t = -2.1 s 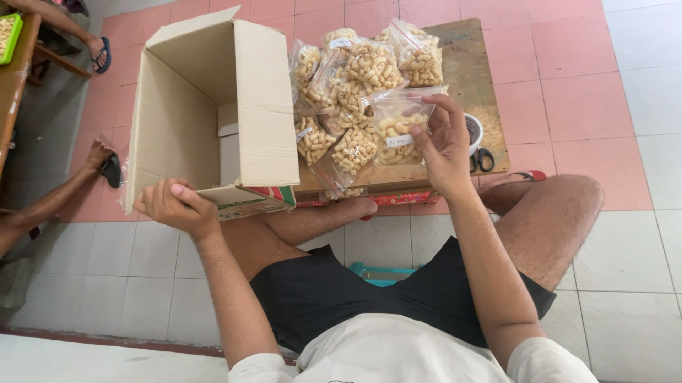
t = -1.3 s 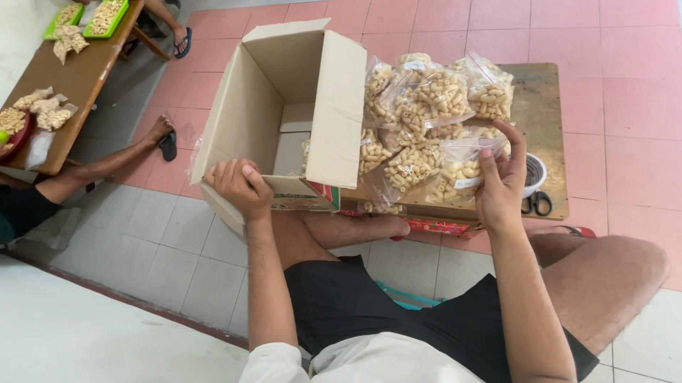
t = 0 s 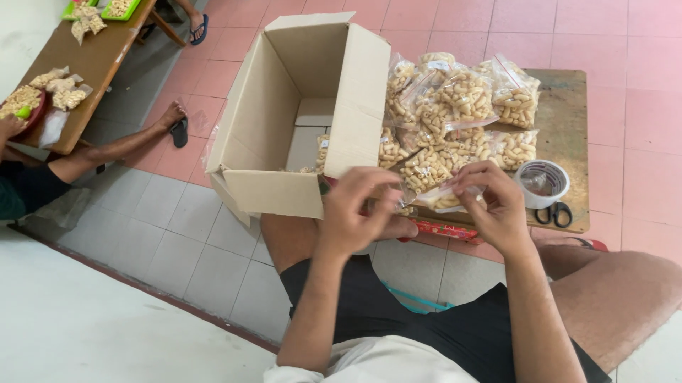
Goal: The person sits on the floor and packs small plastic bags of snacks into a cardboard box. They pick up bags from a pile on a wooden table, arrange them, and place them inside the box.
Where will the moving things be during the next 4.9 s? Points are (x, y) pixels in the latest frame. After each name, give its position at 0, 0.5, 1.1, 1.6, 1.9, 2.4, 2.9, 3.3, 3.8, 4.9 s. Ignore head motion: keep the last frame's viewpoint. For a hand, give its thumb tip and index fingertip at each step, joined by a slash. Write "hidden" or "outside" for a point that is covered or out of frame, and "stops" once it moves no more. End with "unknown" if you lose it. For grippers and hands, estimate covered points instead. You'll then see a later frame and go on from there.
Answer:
small labelled zip bag of snacks: (445, 197) (453, 211) (444, 203) (449, 204) (459, 196) (460, 192) (458, 193) stops
left hand: (398, 193)/(402, 184) (453, 205)/(451, 189) (439, 190)/(441, 187) (436, 187)/(433, 185) (437, 188)/(434, 184) (431, 188)/(432, 184) stops
right hand: (452, 188)/(454, 188) (457, 189)/(455, 186) (453, 186)/(452, 184) (458, 184)/(462, 179) (473, 177)/(477, 172) (486, 173)/(484, 173) (480, 174)/(479, 174) (476, 178)/(477, 176) (478, 178)/(478, 176) (459, 196)/(456, 179)

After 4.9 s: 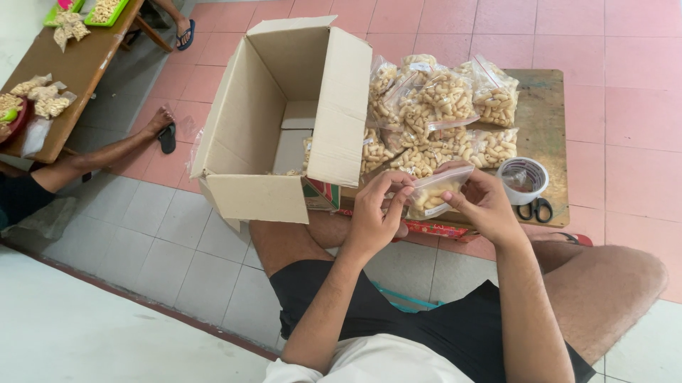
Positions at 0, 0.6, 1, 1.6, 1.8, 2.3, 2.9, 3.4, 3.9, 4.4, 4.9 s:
small labelled zip bag of snacks: (435, 194) (441, 187) (442, 189) (436, 190) (435, 190) (432, 188) (431, 184) (428, 184) (423, 185) (427, 189) (432, 202)
left hand: (408, 186)/(410, 186) (438, 202)/(421, 179) (435, 190)/(427, 186) (428, 188)/(424, 186) (425, 187)/(420, 185) (414, 185)/(412, 183) (414, 184)/(406, 171) (416, 185)/(412, 182) (409, 179)/(406, 179) (411, 184)/(411, 188) (408, 189)/(429, 189)
right hand: (440, 194)/(437, 178) (445, 185)/(445, 183) (444, 187)/(444, 183) (439, 187)/(440, 182) (439, 188)/(441, 184) (435, 190)/(436, 184) (444, 181)/(439, 182) (442, 183)/(437, 175) (422, 221)/(426, 175) (428, 208)/(428, 172) (421, 212)/(425, 187)

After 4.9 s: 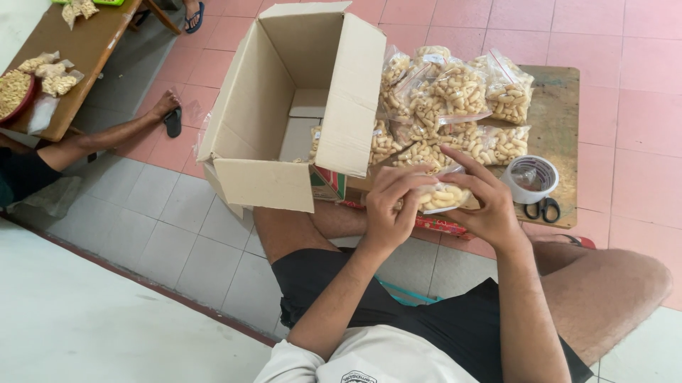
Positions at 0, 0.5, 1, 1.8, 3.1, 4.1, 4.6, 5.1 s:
small labelled zip bag of snacks: (441, 195) (453, 194) (456, 182) (456, 178) (454, 177) (452, 177) (453, 178) (282, 87)
left hand: (417, 180)/(439, 181) (457, 223)/(453, 175) (452, 205)/(446, 163) (450, 202)/(438, 158) (444, 200)/(432, 162) (441, 200)/(430, 162) (441, 201)/(431, 163) (276, 103)/(252, 70)
right hand: (429, 204)/(435, 179) (442, 216)/(463, 168) (444, 206)/(474, 155) (449, 204)/(487, 150) (449, 203)/(485, 153) (448, 203)/(482, 154) (445, 206)/(490, 148) (450, 180)/(468, 149)

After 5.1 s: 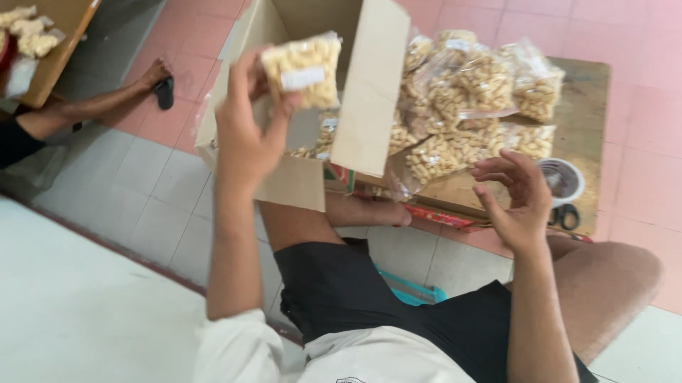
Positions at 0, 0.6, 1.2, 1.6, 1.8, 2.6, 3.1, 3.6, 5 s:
small labelled zip bag of snacks: (303, 72) (293, 104) (305, 128) (300, 128) stops
small zip bag of snacks with red seal: (434, 159) (434, 159) (434, 159) (434, 159) (434, 159) (434, 159) (421, 162) (414, 169) (508, 158)
left hand: (298, 94)/(271, 51) (280, 108)/(287, 79) (293, 133)/(295, 109) (294, 115)/(292, 116) (302, 116)/(295, 100) (336, 65)/(307, 88) (332, 57)/(295, 83) (330, 58)/(306, 83) (319, 55)/(306, 76)
right hand: (479, 185)/(504, 154) (447, 157)/(460, 131) (439, 149)/(447, 124) (443, 148)/(449, 126) (449, 146)/(454, 126) (493, 153)/(497, 142) (422, 184)/(416, 153) (428, 171)/(429, 167) (511, 156)/(527, 139)

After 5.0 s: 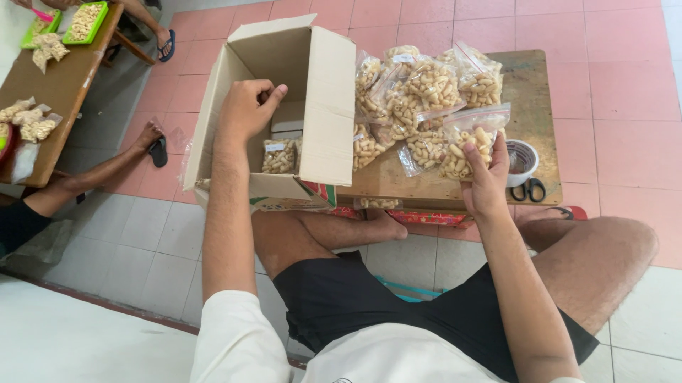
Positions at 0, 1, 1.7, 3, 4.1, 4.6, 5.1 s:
small zip bag of snacks with red seal: (472, 146) (472, 146) (472, 146) (471, 146) (472, 145) (476, 148) (461, 159)
left hand: (283, 88)/(275, 108) (287, 87)/(271, 109) (283, 87)/(266, 109) (284, 87)/(267, 109) (284, 85)/(265, 109) (341, 129)/(328, 147) (462, 169)/(450, 159)
right hand: (468, 142)/(480, 125) (471, 144)/(481, 124) (473, 142)/(482, 124) (471, 143)/(482, 123) (471, 142)/(480, 123) (489, 146)/(494, 129) (498, 160)/(482, 144)

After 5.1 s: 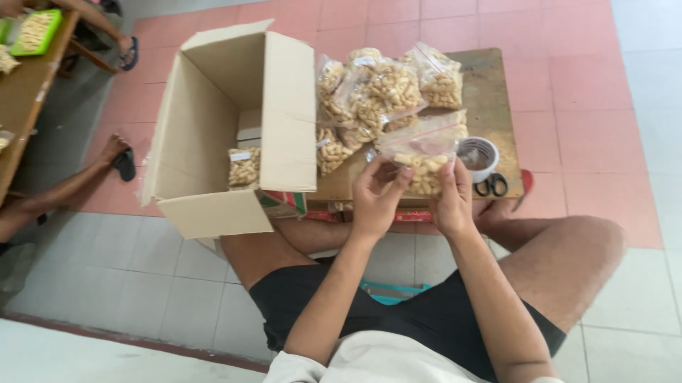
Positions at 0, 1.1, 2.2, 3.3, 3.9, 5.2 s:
small zip bag of snacks with red seal: (422, 160) (420, 168) (412, 180) (400, 173) (397, 168) (396, 168)
left hand: (417, 172)/(406, 163) (408, 172)/(403, 167) (404, 175)/(402, 174) (393, 169)/(390, 164) (393, 175)/(381, 165) (385, 168)/(381, 164)
right hand: (454, 161)/(439, 145) (413, 167)/(418, 159) (408, 176)/(409, 166) (408, 172)/(412, 163) (407, 161)/(413, 161) (400, 164)/(409, 162)

